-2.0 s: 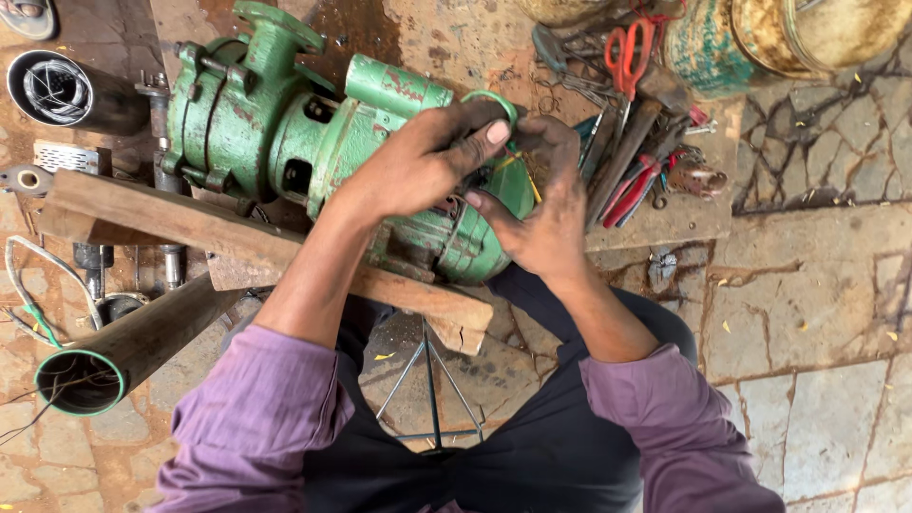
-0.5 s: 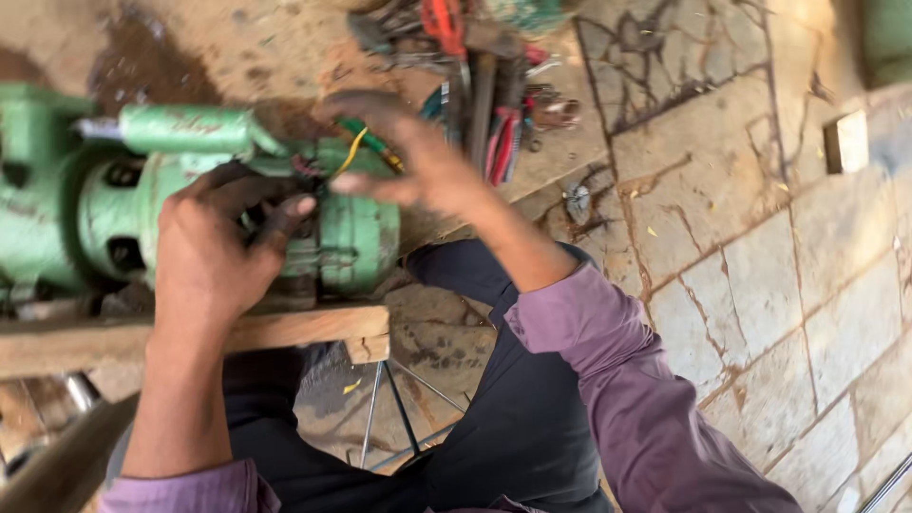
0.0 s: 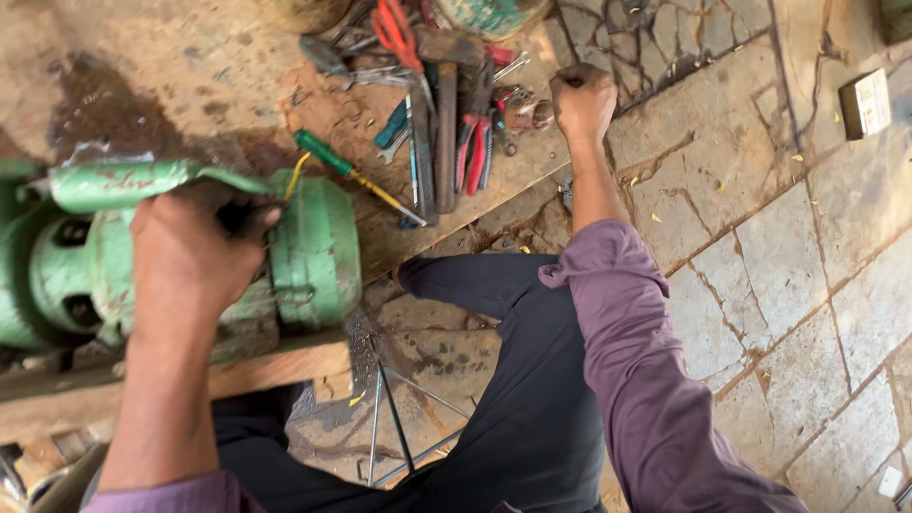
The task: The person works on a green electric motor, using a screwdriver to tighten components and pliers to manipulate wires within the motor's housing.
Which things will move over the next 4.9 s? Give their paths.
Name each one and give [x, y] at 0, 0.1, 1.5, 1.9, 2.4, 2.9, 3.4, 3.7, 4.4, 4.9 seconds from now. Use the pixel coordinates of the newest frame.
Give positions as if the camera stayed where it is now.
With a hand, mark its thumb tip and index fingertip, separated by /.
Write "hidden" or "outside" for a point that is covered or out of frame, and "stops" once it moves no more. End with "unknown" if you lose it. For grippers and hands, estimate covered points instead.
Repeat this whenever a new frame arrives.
red terminal block: hidden hidden [410, 122] [176, 279] [192, 258] [199, 261] [199, 254] [196, 254] [198, 262] [195, 255]
left hand: [272, 213]/[256, 201] [270, 213]/[250, 201] [193, 242]/[184, 231] [147, 281]/[157, 277] [159, 259]/[161, 228] [188, 291]/[175, 240] [187, 281]/[179, 229] [186, 276]/[179, 230] [179, 287]/[184, 240] [178, 276]/[172, 232]
right hand: [556, 80]/[560, 74] [560, 76]/[566, 67] [426, 136]/[436, 116] [246, 274]/[226, 237] [246, 248]/[227, 192] [257, 250]/[240, 194] [262, 245]/[248, 196] [265, 248]/[254, 195] stops

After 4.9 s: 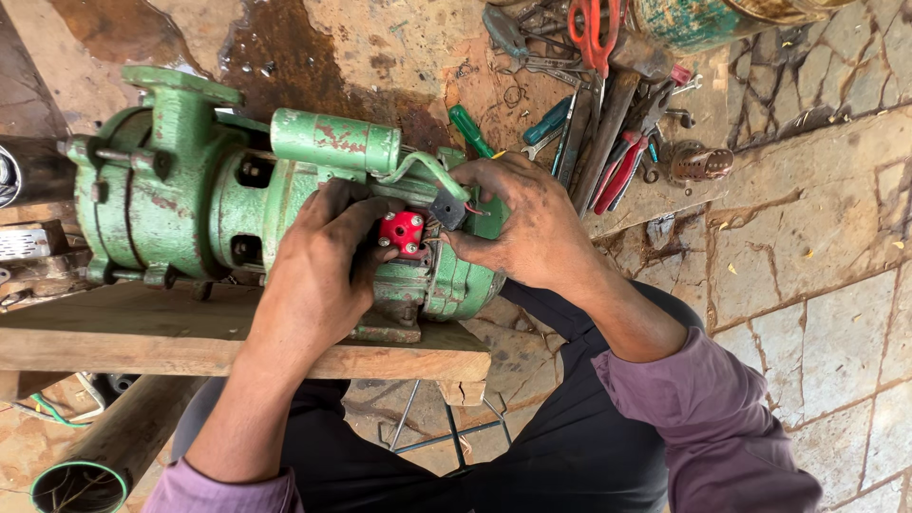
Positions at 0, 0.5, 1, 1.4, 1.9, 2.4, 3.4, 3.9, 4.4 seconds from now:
yellow wire: hidden [497, 153] [495, 156] [494, 158] [492, 166] [489, 173] stops
left hand: [379, 247]/[389, 202] [401, 255]/[374, 244] [382, 254]/[391, 207] [382, 254]/[392, 206] [387, 244]/[403, 201] [395, 246]/[408, 205] [379, 237]/[400, 200] [386, 238]/[396, 201] [384, 231]/[393, 198]
right hand: [450, 241]/[454, 179] [453, 243]/[458, 180] [453, 243]/[458, 180] [454, 241]/[458, 186] [461, 256]/[456, 185] [542, 112]/[544, 106] [412, 235]/[416, 221] [416, 251]/[424, 250] [550, 166]/[564, 151]

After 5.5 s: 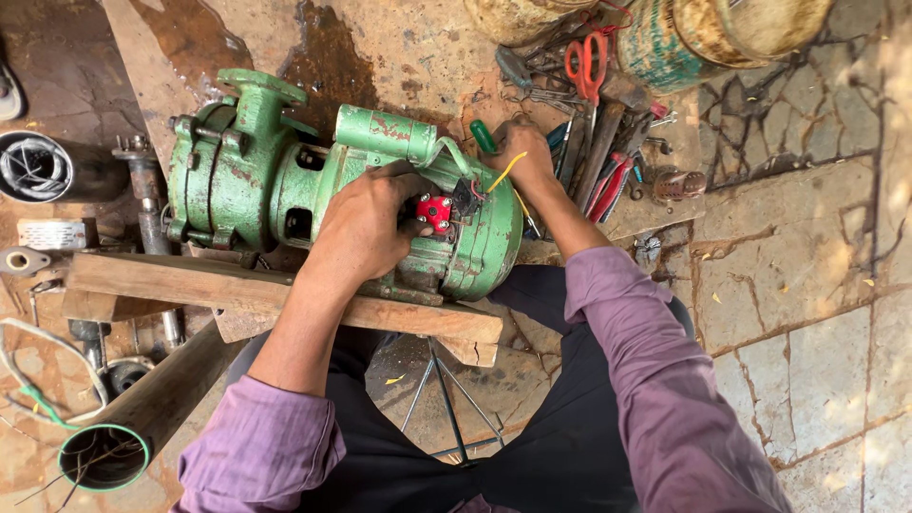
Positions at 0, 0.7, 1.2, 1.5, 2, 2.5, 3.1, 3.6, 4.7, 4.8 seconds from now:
green-handled screwdriver with yellow shaft: [506, 171] [531, 211] [454, 172] [465, 172] [418, 211] hidden hidden hidden hidden [450, 209]
right hand: [485, 155]/[499, 138] [580, 113]/[742, 67] [511, 125]/[595, 71] [514, 128]/[598, 62] [521, 142]/[543, 95] [502, 165]/[517, 90] [519, 157]/[519, 82] [496, 143]/[511, 72] [483, 152]/[500, 86] [480, 165]/[506, 88]

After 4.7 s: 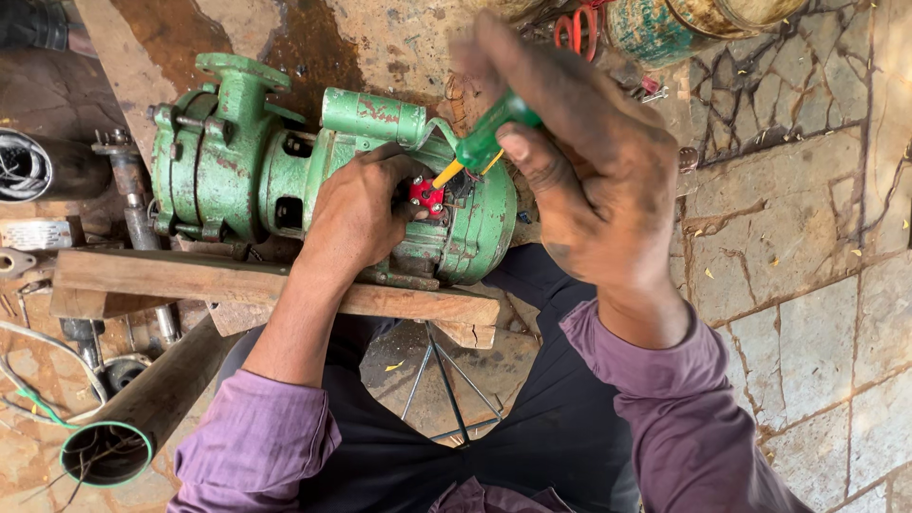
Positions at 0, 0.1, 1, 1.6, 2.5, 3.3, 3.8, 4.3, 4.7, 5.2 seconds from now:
green-handled screwdriver with yellow shaft: [470, 154] [474, 157] [503, 173] [523, 217] [660, 173] [605, 179] [640, 125] [661, 92] [549, 158] [545, 153]
left hand: [413, 212]/[425, 179] [415, 212]/[425, 178] [413, 216]/[421, 180] [451, 216]/[424, 142] [529, 99]/[510, 120] [537, 76]/[516, 109] [533, 68]/[502, 126] [409, 79]/[413, 102] [474, 199]/[458, 170] [456, 208]/[444, 174]
right hand: [483, 129]/[500, 55] [479, 144]/[505, 59] [490, 114]/[509, 40] [503, 161]/[484, 79] [460, 207]/[455, 152] [482, 194]/[470, 143] [464, 175]/[459, 161] [580, 91]/[571, 78] [526, 170]/[547, 157] [561, 153]/[592, 153]

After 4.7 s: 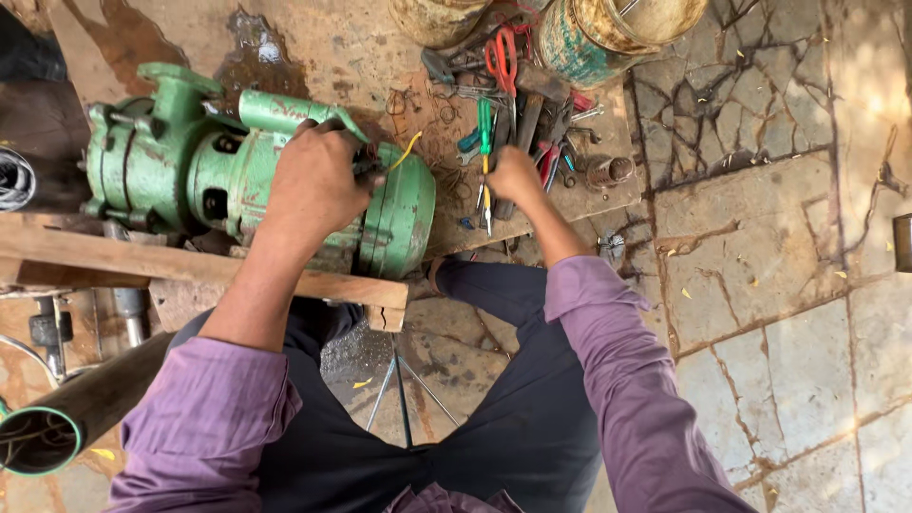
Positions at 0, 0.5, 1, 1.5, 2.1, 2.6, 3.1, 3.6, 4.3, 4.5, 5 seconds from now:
red-handled pliers: [551, 150] [551, 150] [551, 150] [551, 150] [551, 150] [551, 150] [551, 150] [552, 141] [594, 153] [503, 206] [462, 245]
black square wire grommet: [362, 166] [359, 164] [366, 160] [363, 156] [362, 158] [371, 166] [366, 166] [366, 160] [362, 174] [360, 179] [363, 189]
yellow wire: [406, 151] [406, 151] [406, 151] [406, 151] [400, 151] [401, 155] [405, 184] stops
left hand: [379, 183]/[363, 156] [357, 188]/[344, 157] [372, 185]/[363, 157] [355, 145]/[356, 130] [341, 119]/[346, 125] [367, 179]/[357, 150] [365, 181]/[362, 152] [371, 175]/[359, 142] [368, 191]/[364, 164] [369, 195]/[360, 172] [382, 198]/[370, 172]
right hand: [479, 178]/[499, 166] [510, 161]/[542, 162] [502, 168]/[537, 171] [410, 180]/[415, 151] [356, 184]/[378, 144] [370, 194]/[379, 155] [507, 166]/[537, 156] [530, 151]/[536, 164] [561, 220]/[571, 186] [512, 265]/[493, 209] [495, 280]/[446, 241]

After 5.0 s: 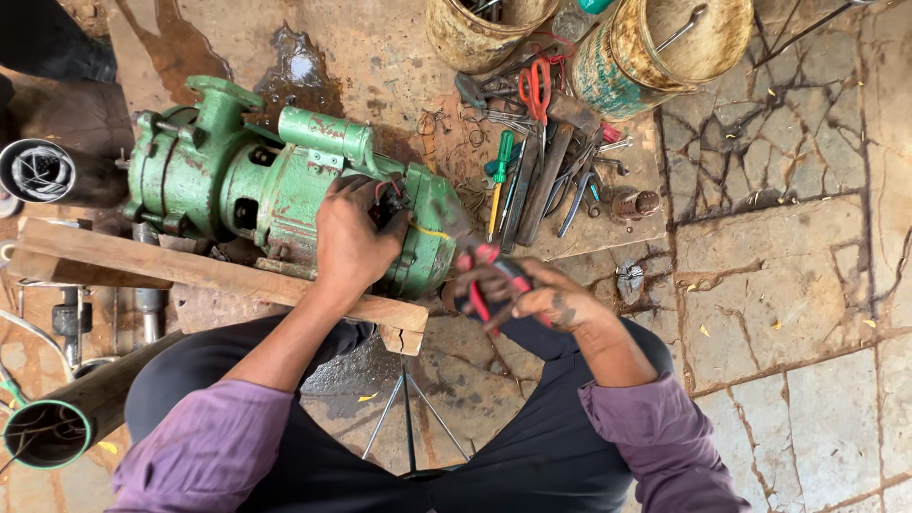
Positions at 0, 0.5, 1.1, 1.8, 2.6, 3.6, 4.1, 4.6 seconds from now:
red-handled pliers: [482, 266] [455, 243] [450, 235] [455, 233] [453, 237] [466, 241] [509, 159] [501, 153]
left hand: [405, 213]/[396, 187] [399, 212]/[400, 178] [398, 208]/[401, 172] [398, 207]/[404, 168] [394, 207]/[402, 169] [393, 206]/[393, 180] [395, 184]/[386, 178] [391, 204]/[379, 188]
right hand: [512, 303]/[465, 260] [507, 295]/[456, 275] [505, 296]/[445, 260] [506, 294]/[449, 267] [489, 301]/[458, 260] [495, 293]/[467, 254] [497, 177]/[520, 152] [410, 195]/[414, 188]

